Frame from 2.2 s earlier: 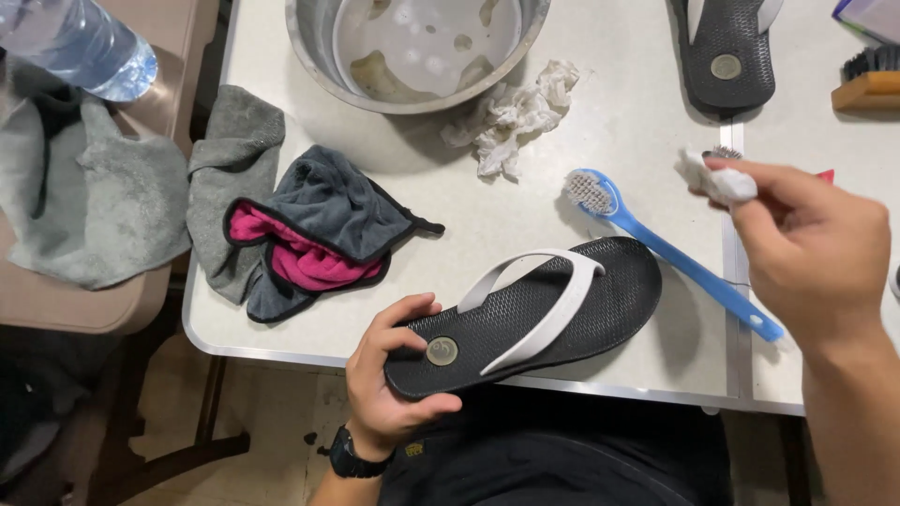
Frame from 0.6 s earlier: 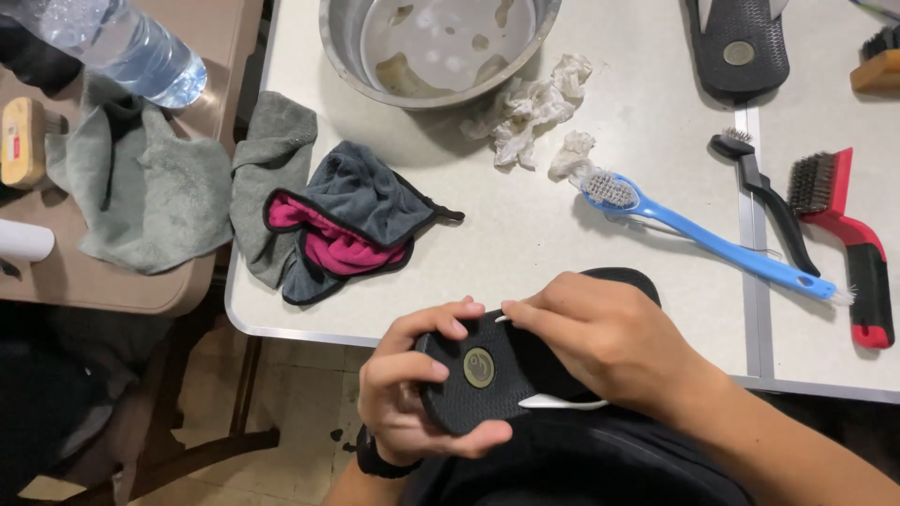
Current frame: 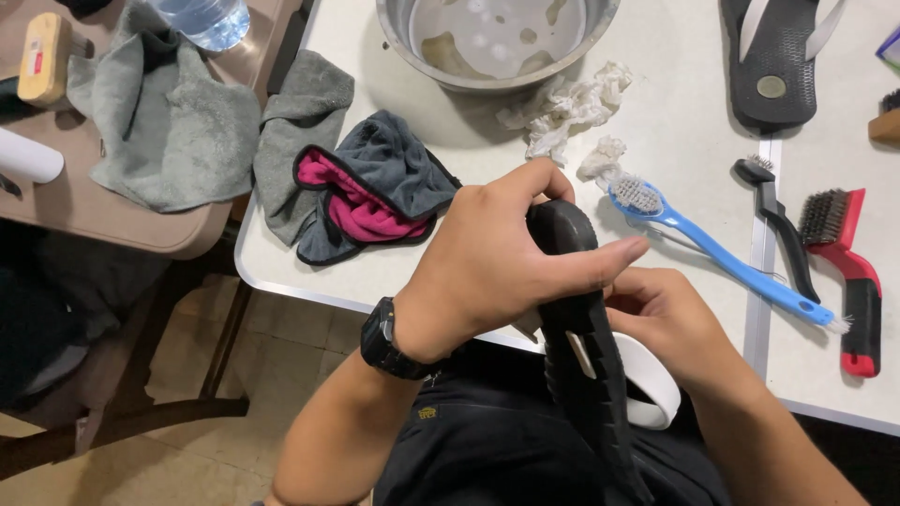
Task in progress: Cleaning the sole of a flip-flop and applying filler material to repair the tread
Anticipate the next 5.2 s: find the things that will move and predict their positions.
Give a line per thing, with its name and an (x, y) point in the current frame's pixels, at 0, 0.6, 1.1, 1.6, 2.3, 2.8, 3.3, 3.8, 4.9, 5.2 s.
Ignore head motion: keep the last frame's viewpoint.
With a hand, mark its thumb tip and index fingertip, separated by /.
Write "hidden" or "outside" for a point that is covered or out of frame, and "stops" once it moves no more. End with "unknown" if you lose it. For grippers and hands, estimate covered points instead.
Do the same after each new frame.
black flip-flop with white strap: (588, 351) (571, 357) (540, 303) (521, 297) (482, 283) (482, 286) (484, 279) (500, 259) (515, 264) (496, 260)
crumpled white tissue: (546, 141) (546, 141) (546, 141) (546, 141) (546, 141) (546, 141) (603, 120) (597, 236) (535, 312) (551, 316)
blue long-handled brush: (717, 254) (717, 254) (717, 254) (717, 254) (744, 248) (762, 244) (740, 209) stops
left hand: (636, 250)/(558, 227) (530, 222)/(503, 218) (396, 288)/(402, 297) (462, 384)/(487, 353) (461, 376)/(460, 342) (470, 388)/(466, 350) (483, 376)/(474, 354) (497, 359)/(484, 366) (505, 366)/(484, 361) (488, 358)/(495, 364)
right hand: (577, 307)/(571, 318) (601, 297)/(570, 296) (708, 280)/(662, 238) (610, 175)/(573, 183) (627, 139)/(621, 124) (645, 139)/(648, 112) (592, 151)/(589, 157) (594, 275)/(587, 261) (547, 342)/(525, 331) (569, 325)/(560, 316)

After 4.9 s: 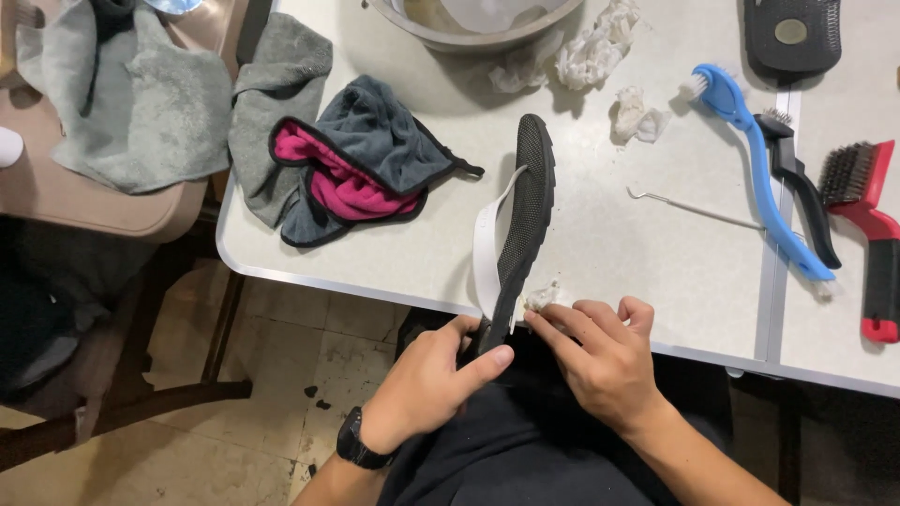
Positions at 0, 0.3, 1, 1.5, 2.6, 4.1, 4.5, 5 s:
black flip-flop with white strap: (517, 242) (497, 238) (506, 271) (512, 272) (513, 270) (516, 279) stops
crumpled white tissue: (541, 295) (560, 300) (503, 314) (519, 315) (662, 231) hidden hidden hidden
left hand: (509, 352)/(487, 345) (491, 343)/(499, 347) (425, 315)/(517, 370) (428, 312)/(527, 366) (433, 314)/(530, 368) (436, 313)/(534, 374) (434, 315)/(529, 376) (427, 307)/(522, 370)
right hand: (554, 324)/(530, 313) (576, 305)/(567, 297) (503, 303)/(504, 308) (530, 305)/(525, 308) (650, 235)/(651, 230) (544, 318)/(533, 311) (606, 285)/(594, 277) (641, 292)/(638, 298)

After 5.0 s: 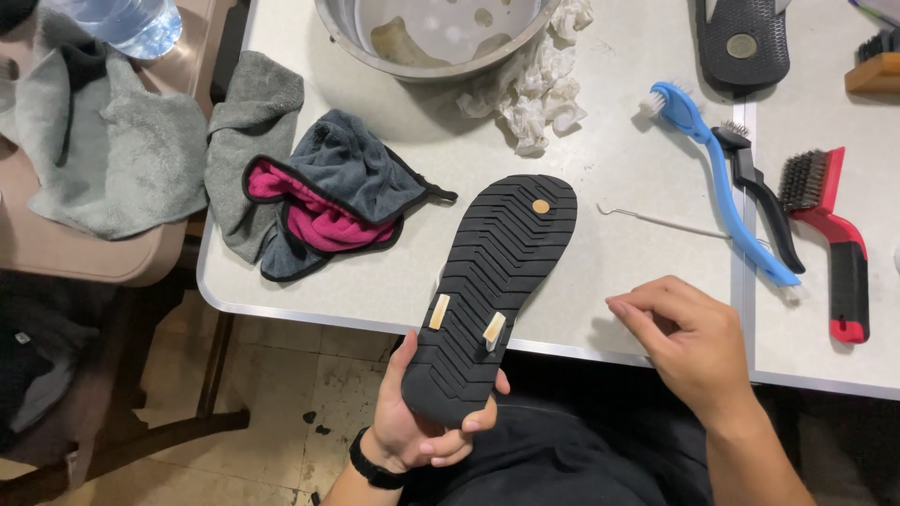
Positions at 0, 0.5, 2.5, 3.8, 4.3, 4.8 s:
black flip-flop with white strap: (489, 298) (476, 288) (509, 257) (518, 245) stops
stained white wipe: (481, 101) (481, 101) (492, 87) (607, 365) (586, 349) (607, 373)
left hand: (408, 333)/(505, 390) (393, 321)/(467, 337) (439, 319)/(427, 274) (570, 329)/(571, 346) (520, 314)/(526, 326) (616, 401)/(600, 387)
right hand: (616, 305)/(614, 312) (582, 323)/(572, 313) (523, 88)/(539, 93) (628, 357)/(591, 292) (631, 355)/(621, 350) (635, 386)/(624, 368)

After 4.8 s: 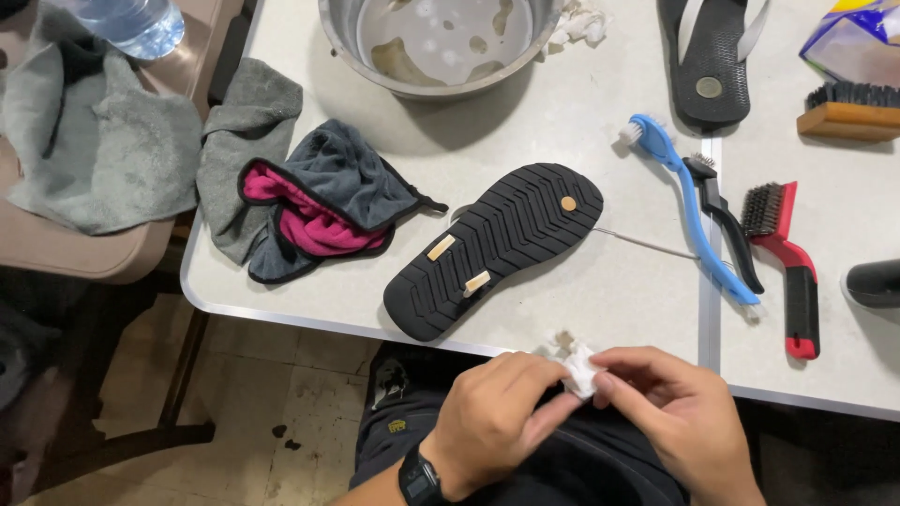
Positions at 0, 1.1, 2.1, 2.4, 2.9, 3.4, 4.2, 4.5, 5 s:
black flip-flop with white strap: (495, 249) (498, 232) (503, 236) (505, 236) (498, 233) (503, 232) (504, 240) (503, 243) (496, 245)
stained white wipe: (574, 365) (486, 282) (482, 287) (482, 289) (486, 288) (465, 295) (511, 280) (500, 303) (522, 300)
left hand: (581, 390)/(567, 377) (467, 279)/(459, 270) (469, 277)/(465, 272) (468, 281)/(465, 277) (465, 279)/(462, 277) (469, 282)/(465, 278) (462, 312)/(490, 298) (466, 313)/(491, 295) (472, 317)/(480, 292)
right hand: (600, 382)/(591, 366) (501, 287)/(486, 279) (500, 293)/(491, 287) (507, 286)/(486, 286) (505, 276)/(494, 285) (480, 289)/(466, 300) (521, 283)/(521, 281) (507, 290)/(497, 296) (498, 296)/(495, 308)

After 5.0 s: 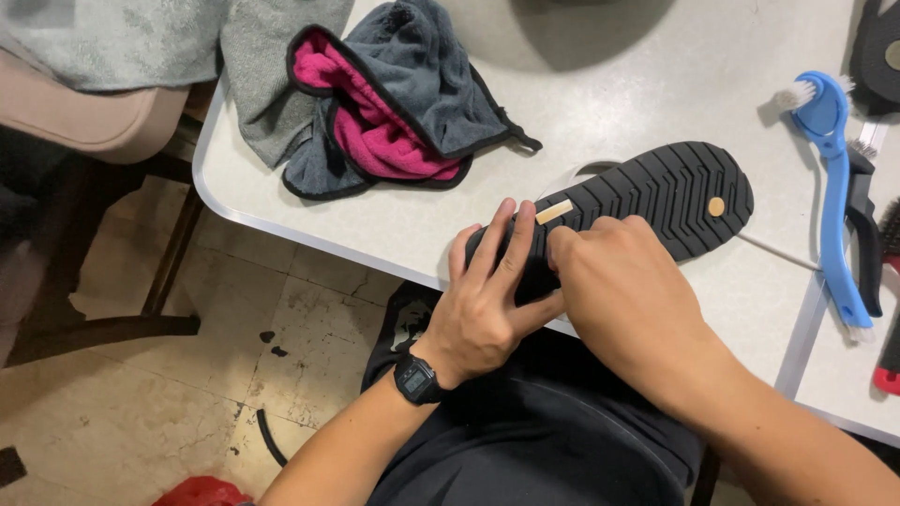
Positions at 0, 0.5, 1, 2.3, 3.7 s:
black flip-flop with white strap: (612, 214) (603, 215) (668, 192) (657, 199) (677, 265)
stained white wipe: (619, 286) (658, 289) (612, 348) (615, 342) (682, 397)
left hand: (562, 295)/(578, 268) (534, 281)/(585, 265) (585, 293)/(532, 166) (572, 339)/(591, 245) (558, 304)/(643, 357)
right hand: (584, 271)/(579, 285) (658, 266)/(684, 270) (616, 311)/(623, 271) (666, 308)/(682, 296) (753, 397)/(770, 401)

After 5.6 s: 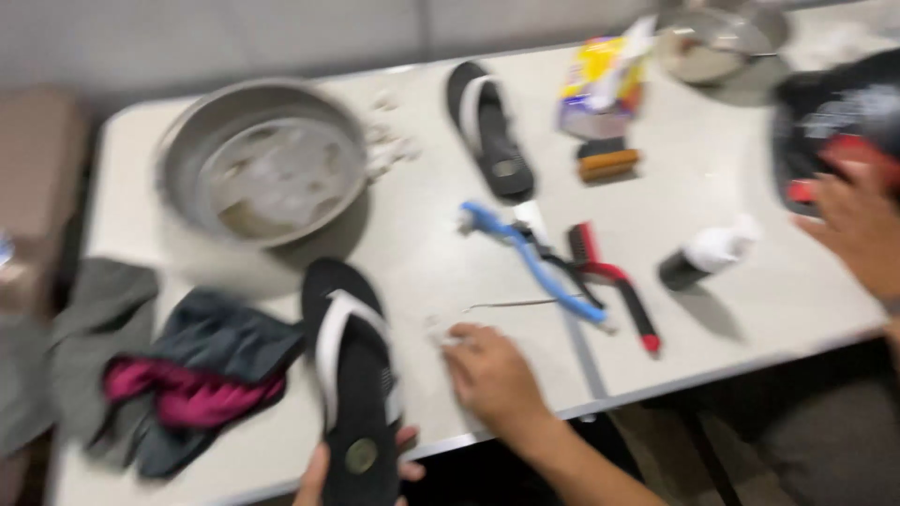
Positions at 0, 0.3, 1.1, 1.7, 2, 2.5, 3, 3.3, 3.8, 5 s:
black flip-flop with white strap: (352, 379) (371, 366) (412, 322) (408, 325) (390, 330) (391, 353) (370, 377) (372, 374) (384, 360) (420, 330)
stained white wipe: (443, 337) (487, 330) (480, 340) (486, 350) stops
thin metal hook pick: (523, 302) (523, 302) (523, 302) (514, 310) (541, 313) (541, 349) (577, 347) (516, 373) (477, 411) hidden
left hand: (318, 449)/(389, 419) (349, 423)/(373, 389) (418, 392)/(365, 332) (426, 390)/(380, 349) (428, 381)/(395, 336) (400, 428)/(367, 374) (367, 478)/(296, 426) (374, 461)/(321, 436) (382, 450)/(343, 425) (413, 327)/(426, 311)
right hand: (449, 366)/(442, 352) (485, 361)/(478, 336) (497, 377)/(486, 356) (525, 313)/(520, 304) (525, 311)/(527, 303) (532, 326)/(528, 293) (552, 353)/(543, 341) (495, 384)/(484, 384) (440, 407)/(436, 403) unknown

